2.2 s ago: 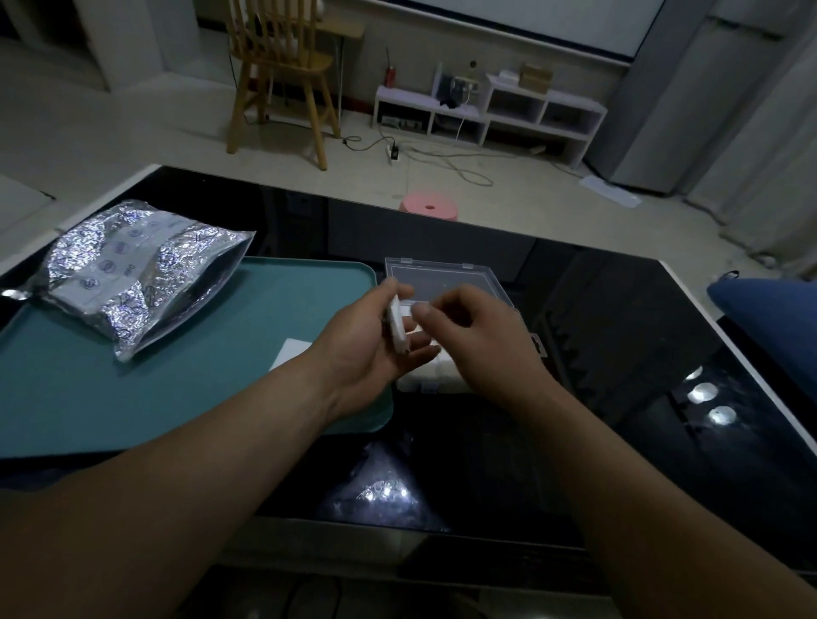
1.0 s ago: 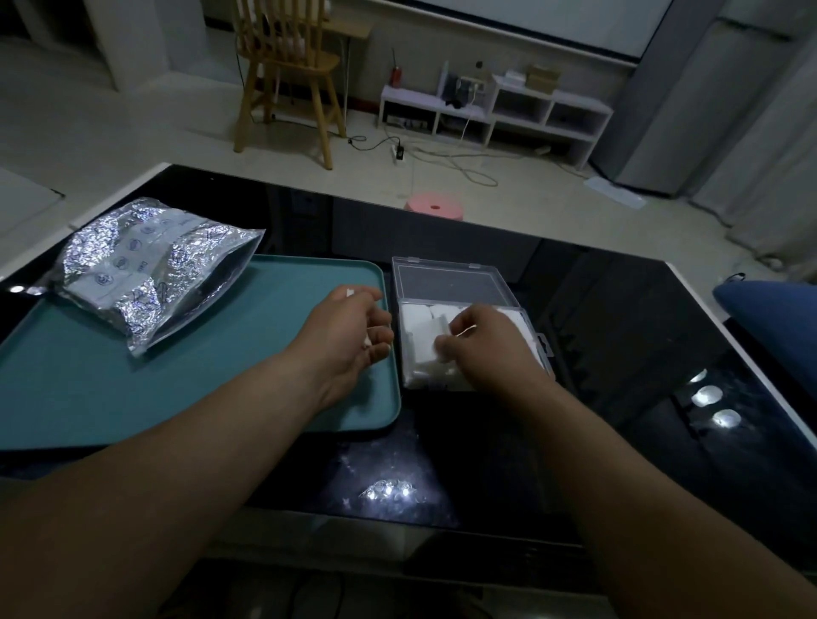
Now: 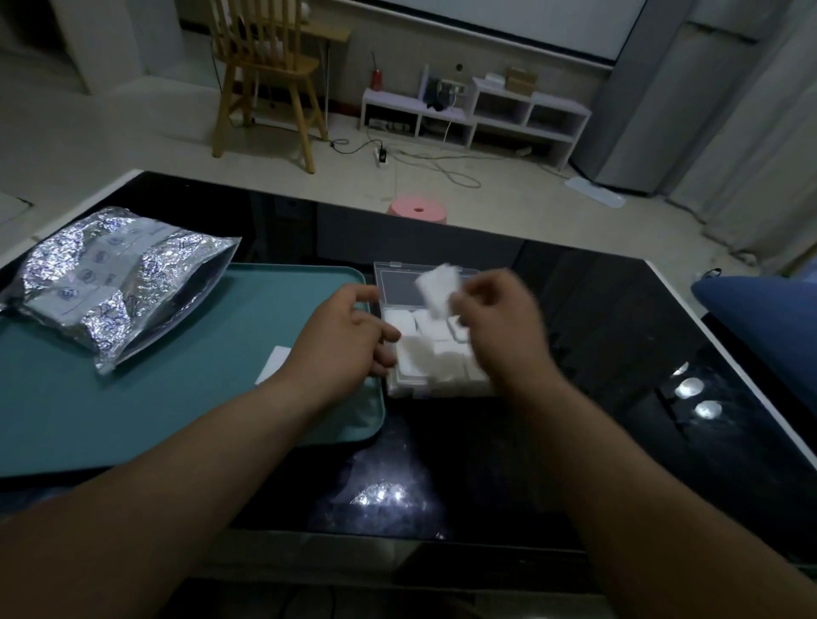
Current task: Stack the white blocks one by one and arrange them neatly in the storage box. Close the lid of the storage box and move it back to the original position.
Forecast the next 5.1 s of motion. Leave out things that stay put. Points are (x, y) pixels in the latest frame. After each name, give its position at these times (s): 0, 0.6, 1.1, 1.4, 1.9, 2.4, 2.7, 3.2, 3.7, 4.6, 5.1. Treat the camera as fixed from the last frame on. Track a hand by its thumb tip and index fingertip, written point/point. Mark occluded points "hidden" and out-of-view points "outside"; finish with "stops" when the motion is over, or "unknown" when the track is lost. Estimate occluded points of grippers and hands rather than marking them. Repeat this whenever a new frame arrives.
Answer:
clear plastic storage box: (440, 334) (440, 334) (440, 334) (440, 334) (440, 334) (444, 339) (449, 343) (462, 339) (467, 352) (463, 347) (433, 255)
thin white block: (438, 290) (512, 356) (504, 359) (506, 362) (510, 366) (513, 370) (513, 370) (513, 370) hidden hidden hidden
left hand: (364, 327)/(379, 294) (438, 392)/(440, 370) (440, 377)/(437, 353) (463, 387)/(462, 346) (470, 387)/(472, 349) (374, 297)/(371, 311) (386, 296)/(383, 309) (390, 220)/(409, 271) (438, 380)/(419, 360) (434, 379)/(420, 362) (407, 272)/(398, 265)
right hand: (455, 296)/(458, 291) (523, 360)/(523, 353) (509, 368)/(515, 360) (493, 352)/(490, 346) (488, 353)/(488, 349) (503, 300)/(496, 312) (520, 320)/(511, 326) (560, 286)/(537, 292) (522, 386)/(519, 373) (508, 385)/(514, 367) (466, 278)/(469, 270)

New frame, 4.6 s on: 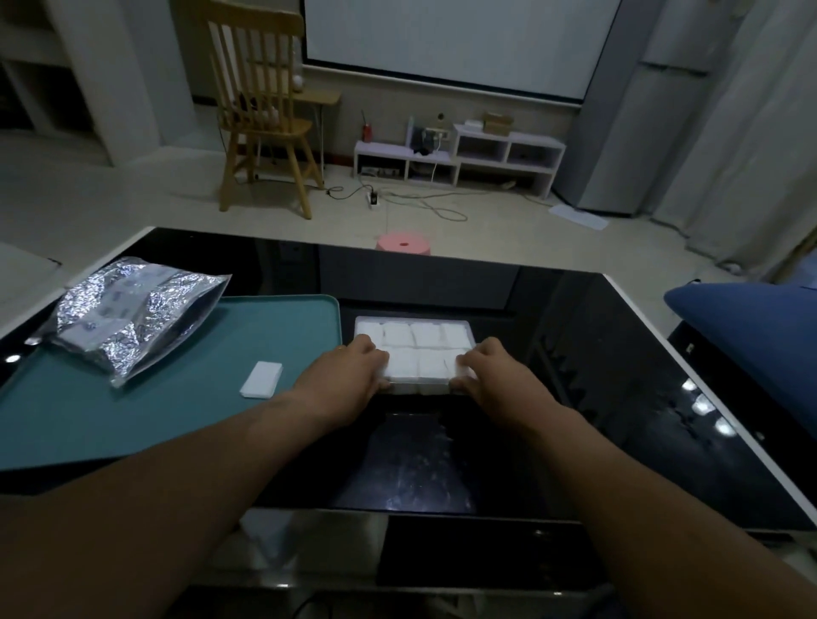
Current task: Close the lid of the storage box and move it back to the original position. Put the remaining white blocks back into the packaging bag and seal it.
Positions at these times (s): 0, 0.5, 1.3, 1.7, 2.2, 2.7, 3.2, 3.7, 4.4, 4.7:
clear plastic storage box: (416, 354) (397, 278) (374, 267) stops
silver foil bag: (134, 314) (134, 314) (134, 314) (142, 307) (160, 292) (183, 292) (185, 304) (196, 331) (192, 355) (175, 359)
flat white block: (262, 379) (259, 378) (255, 377) (238, 372) (166, 321) hidden hidden hidden hidden hidden
left hand: (389, 380)/(379, 368) (374, 296)/(368, 291) (163, 342)/(135, 326) (152, 353)/(95, 330) (103, 325)/(104, 318) (102, 311)/(94, 313) (74, 272)/(83, 286) (76, 276)/(82, 278) (91, 273)/(92, 278) (85, 264)/(93, 272)
right hand: (453, 382)/(462, 368) (425, 297)/(430, 291) (248, 389)/(273, 357) (237, 379)/(252, 366) (166, 329)/(163, 328) (193, 297)/(182, 262) (199, 249)/(210, 249) (223, 272)/(224, 275) (90, 257)/(94, 264) (124, 264)/(122, 277)

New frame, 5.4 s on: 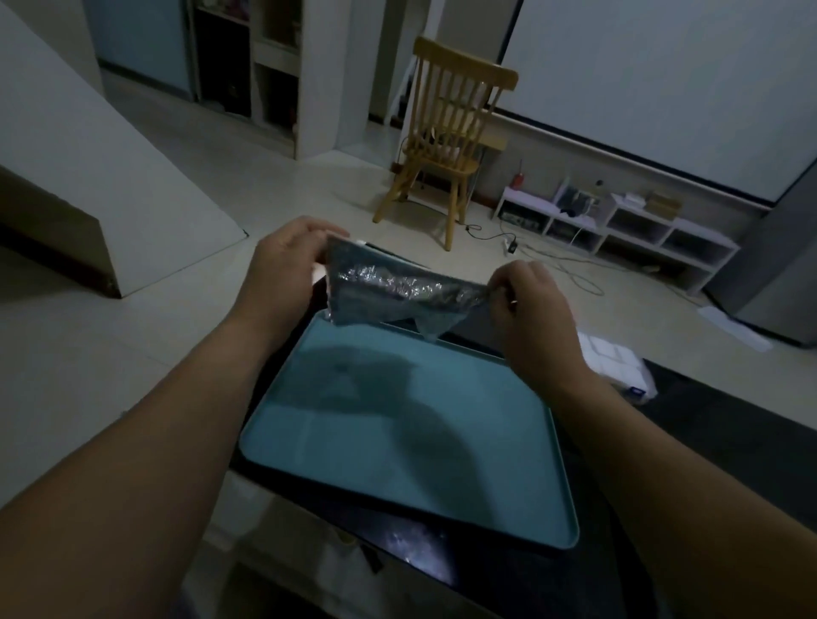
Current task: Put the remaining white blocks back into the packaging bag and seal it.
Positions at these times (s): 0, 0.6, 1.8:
silver foil bag: (402, 291) (374, 357) (402, 286)
teal tray: (412, 428) (412, 428) (432, 318)
left hand: (318, 236)/(343, 238) (392, 382)/(389, 341) (404, 359)/(411, 341)
right hand: (497, 291)/(493, 292) (397, 361)/(394, 333) (424, 373)/(428, 349)

